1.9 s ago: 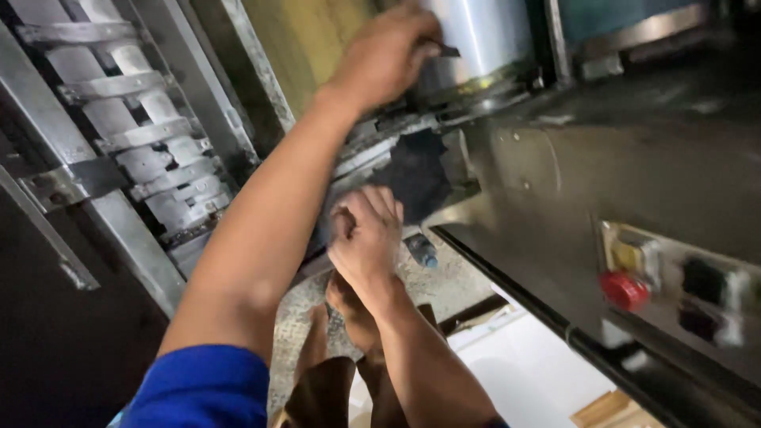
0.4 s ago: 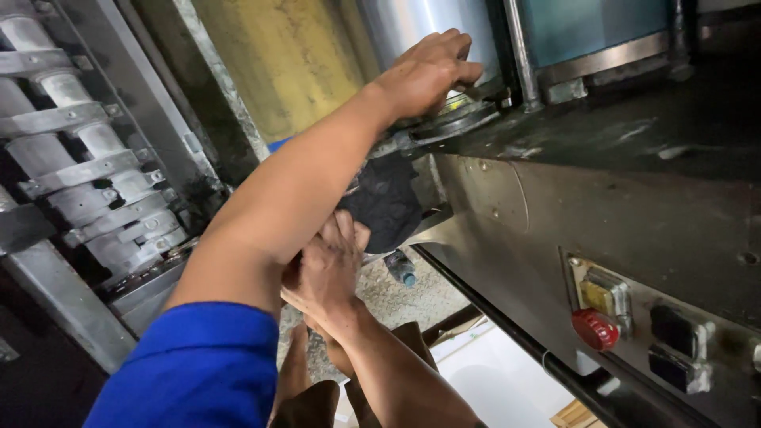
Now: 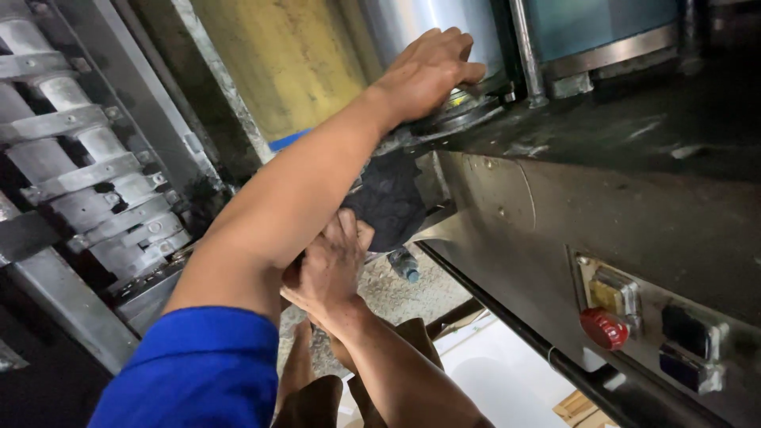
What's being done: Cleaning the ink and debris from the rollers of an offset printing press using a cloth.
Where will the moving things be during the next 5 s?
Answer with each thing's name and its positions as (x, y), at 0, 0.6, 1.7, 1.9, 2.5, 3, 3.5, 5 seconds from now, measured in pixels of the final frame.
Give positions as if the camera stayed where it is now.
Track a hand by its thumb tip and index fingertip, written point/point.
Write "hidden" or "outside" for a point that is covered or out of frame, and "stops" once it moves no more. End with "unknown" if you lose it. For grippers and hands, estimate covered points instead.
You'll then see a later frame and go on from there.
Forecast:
left hand: (456, 84)/(476, 78) (463, 91)/(489, 81) (449, 98)/(470, 84) (436, 100)/(463, 85) (456, 96)/(473, 82) (434, 104)/(457, 95) (409, 112)/(432, 102) (413, 109)/(428, 96)
right hand: (270, 253)/(289, 230) (275, 252)/(291, 222) (289, 250)/(288, 239) (295, 255)/(289, 241) (288, 254)/(289, 238) (293, 251)/(287, 245) stops

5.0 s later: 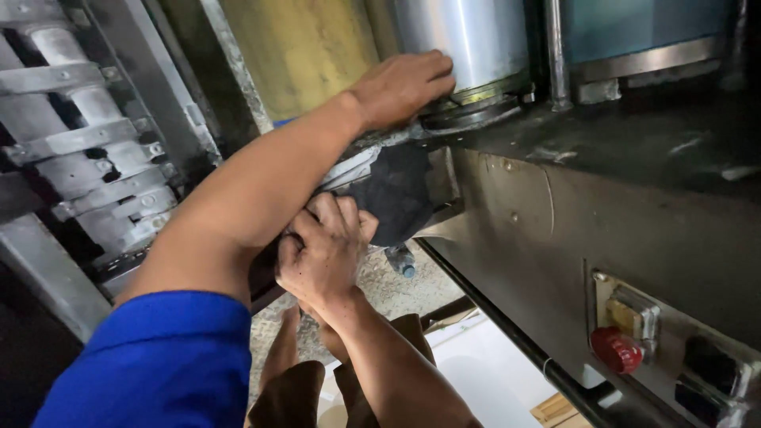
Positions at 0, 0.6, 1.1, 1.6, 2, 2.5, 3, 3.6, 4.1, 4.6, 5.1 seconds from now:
black cloth: (396, 193) (396, 193) (396, 193) (396, 193) (382, 183) (382, 174) (393, 142) (491, 9) (472, 23) (467, 8) (476, 20)
small metal scraper blade: hidden hidden hidden hidden (280, 57) outside hidden outside outside outside outside
left hand: (428, 97)/(445, 85) (411, 105)/(420, 95) (416, 100)/(427, 90) unknown
right hand: (293, 236)/(285, 224) (295, 240)/(294, 235) (293, 238)/(289, 231) (312, 217)/(309, 206) (365, 181)/(406, 150) (354, 174)/(405, 140) (371, 141)/(394, 142) (458, 36)/(503, 23) (444, 52)/(494, 30) (436, 48)/(484, 8) (426, 48)/(492, 27)

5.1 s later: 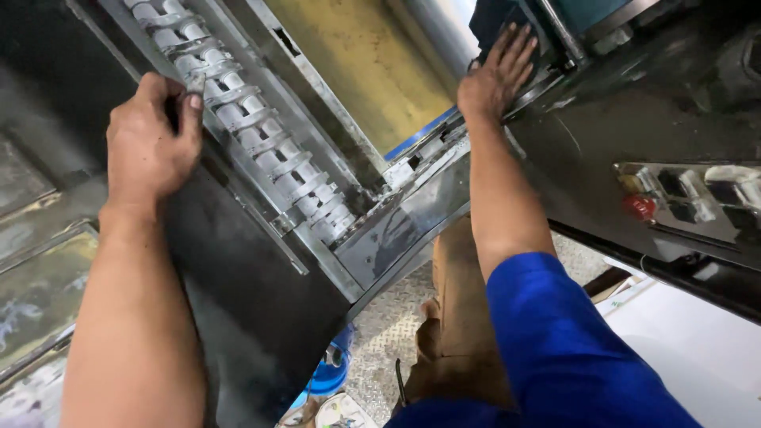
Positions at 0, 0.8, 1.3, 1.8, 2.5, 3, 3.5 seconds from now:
black cloth: (499, 29) (498, 24) (489, 23) (507, 29) (486, 19) (484, 31) (479, 28)
left hand: (190, 101)/(174, 101) (194, 105)/(178, 109) (194, 105)/(177, 109) (194, 105)/(177, 107) (195, 107)/(175, 110) (203, 108)/(184, 111) (196, 102)/(175, 104)
right hand: (470, 62)/(513, 28) (474, 47)/(511, 9) (470, 59)/(494, 13) (492, 45)/(524, 18) (475, 25)/outside (471, 37)/(482, 7) (448, 64)/(485, 4)

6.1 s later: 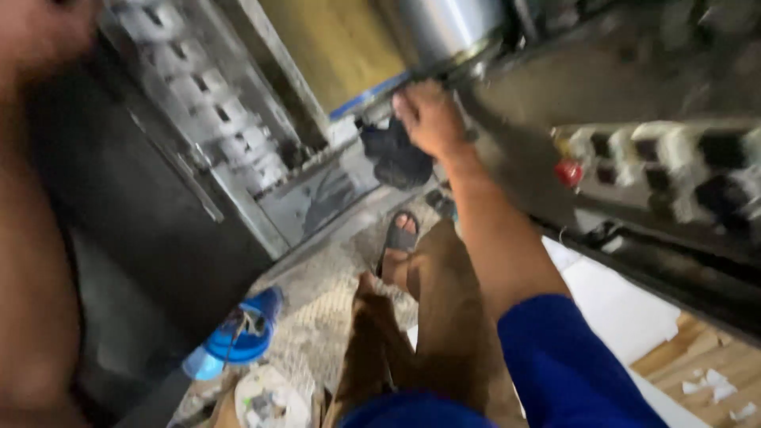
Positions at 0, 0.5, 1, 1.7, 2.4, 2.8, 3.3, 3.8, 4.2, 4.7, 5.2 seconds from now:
small metal scraper blade: hidden hidden hidden (449, 53) (457, 47) (468, 43) (464, 45) (465, 46) (461, 51) (456, 51) (465, 45)
right hand: (389, 107)/(402, 113) (386, 100)/(401, 106) (390, 104)/(403, 113) (397, 118)/(408, 121) (399, 113)/(408, 113) (399, 116)/(407, 116) (398, 114)/(407, 116) (400, 117)/(409, 118) stops

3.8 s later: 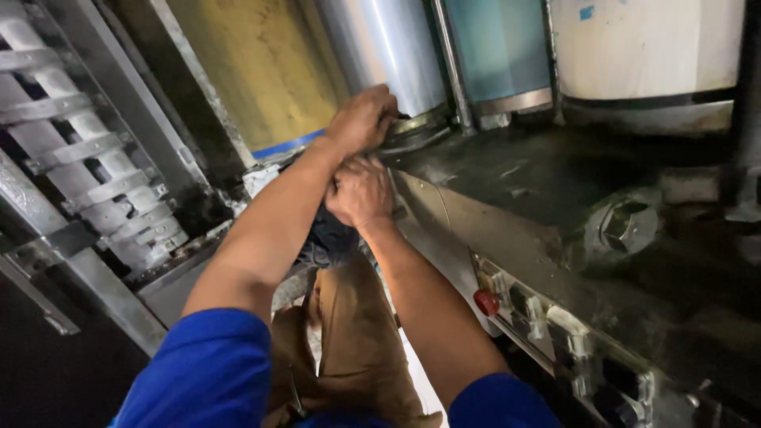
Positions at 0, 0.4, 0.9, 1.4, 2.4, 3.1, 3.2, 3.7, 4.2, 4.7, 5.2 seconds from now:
small metal scraper blade: (402, 117) (397, 121) (393, 118) (403, 114) (406, 106) (402, 103) (413, 105) (424, 109) (418, 112) (431, 106) hidden
left hand: (388, 119)/(392, 114) (390, 127)/(390, 120) (386, 125)/(383, 118) (394, 118)/(390, 114) (398, 115)/(395, 112) (394, 107)/(395, 103) (403, 109)/(409, 104) (409, 114)/(416, 110) (407, 113)/(418, 108) (417, 112)/(434, 97) (420, 107)/(438, 88)

